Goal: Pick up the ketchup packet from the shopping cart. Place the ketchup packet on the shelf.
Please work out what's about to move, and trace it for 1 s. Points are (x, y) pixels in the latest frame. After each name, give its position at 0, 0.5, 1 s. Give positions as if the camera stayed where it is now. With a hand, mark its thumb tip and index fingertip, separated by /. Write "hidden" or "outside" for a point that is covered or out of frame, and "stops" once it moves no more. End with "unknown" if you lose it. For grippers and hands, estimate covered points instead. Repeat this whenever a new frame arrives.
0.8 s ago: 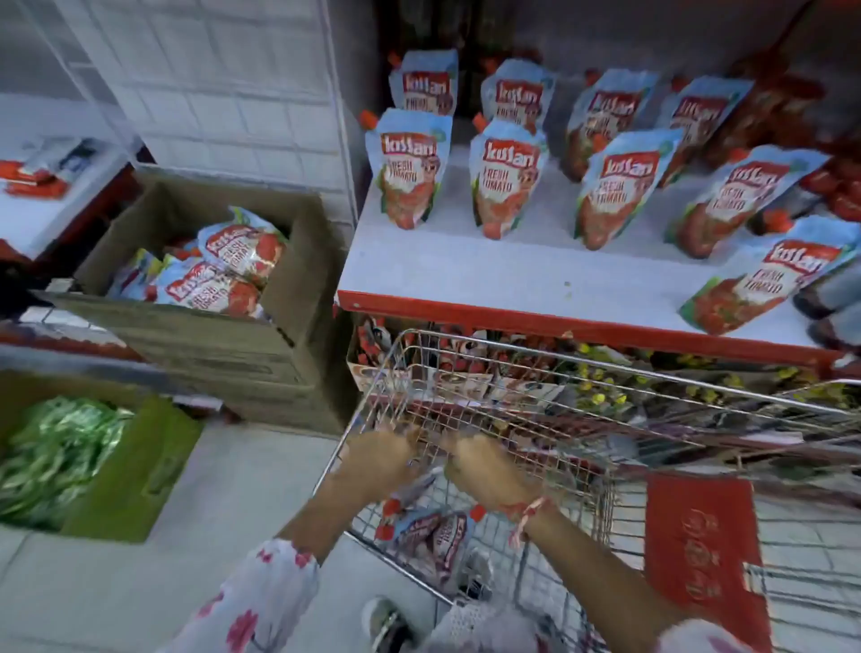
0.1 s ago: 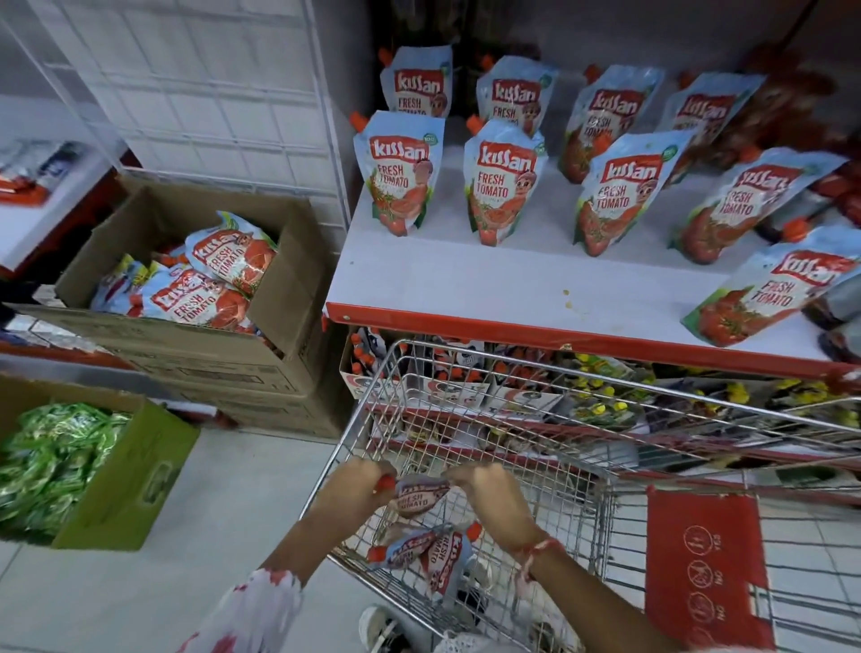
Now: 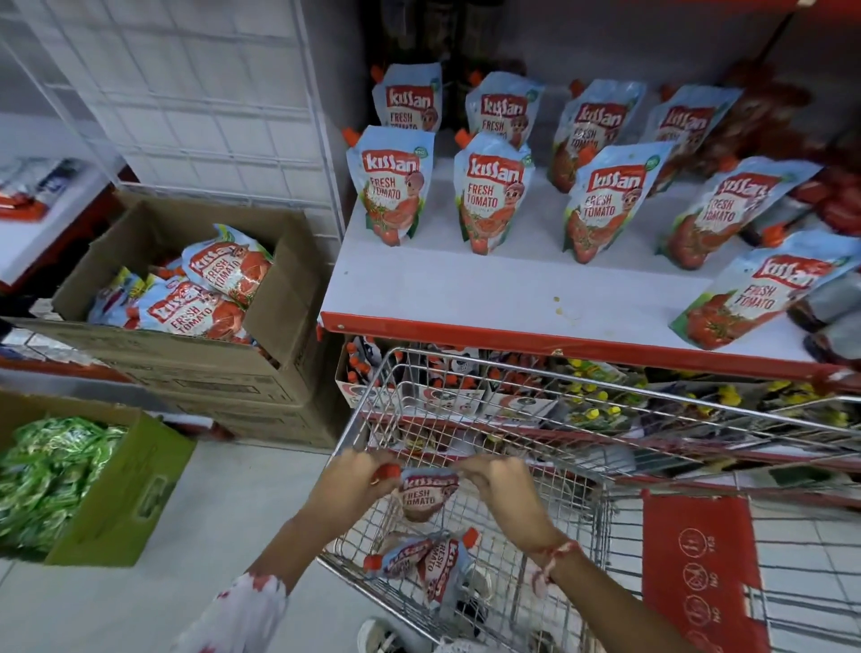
Kissan tomato ketchup pouch: (425, 493) (536, 371) (656, 257)
left hand: (404, 482)/(401, 468) (497, 344)/(497, 317) (623, 217)/(612, 203)
right hand: (465, 470)/(449, 463) (585, 349)/(574, 332) (721, 222)/(714, 210)

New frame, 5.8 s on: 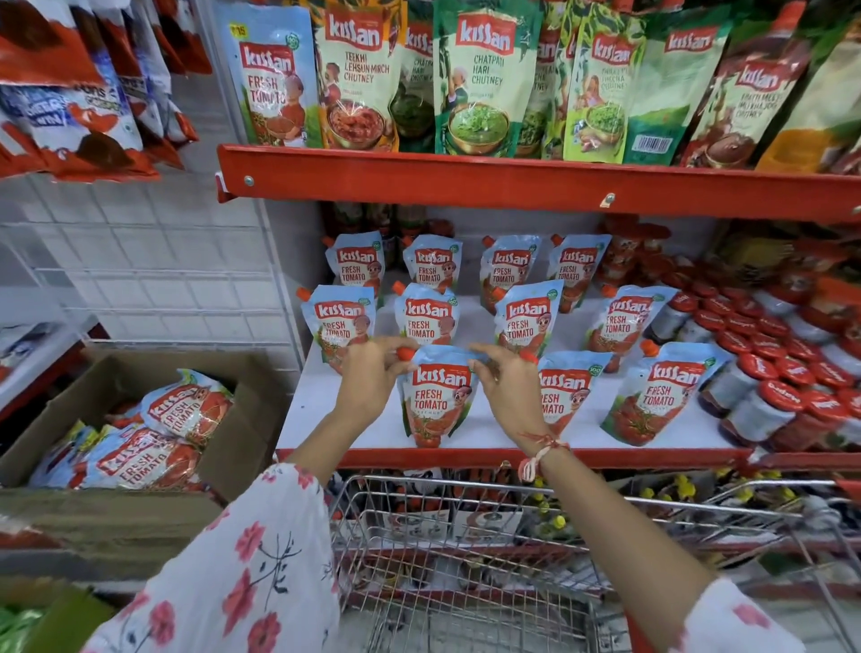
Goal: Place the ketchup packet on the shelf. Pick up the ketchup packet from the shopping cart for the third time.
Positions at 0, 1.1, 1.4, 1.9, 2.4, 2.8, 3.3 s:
Kissan tomato ketchup pouch: hidden outside outside outside (332, 469) (302, 394) (303, 399)
left hand: (411, 369)/(413, 346) outside outside (378, 625)/(377, 612) (317, 427)/(311, 414) (293, 355)/(285, 341) (296, 366)/(284, 354)
right hand: (474, 359)/(471, 343) outside outside (434, 625)/(425, 623) (377, 417)/(369, 412) (342, 345)/(339, 339) (336, 352)/(332, 348)

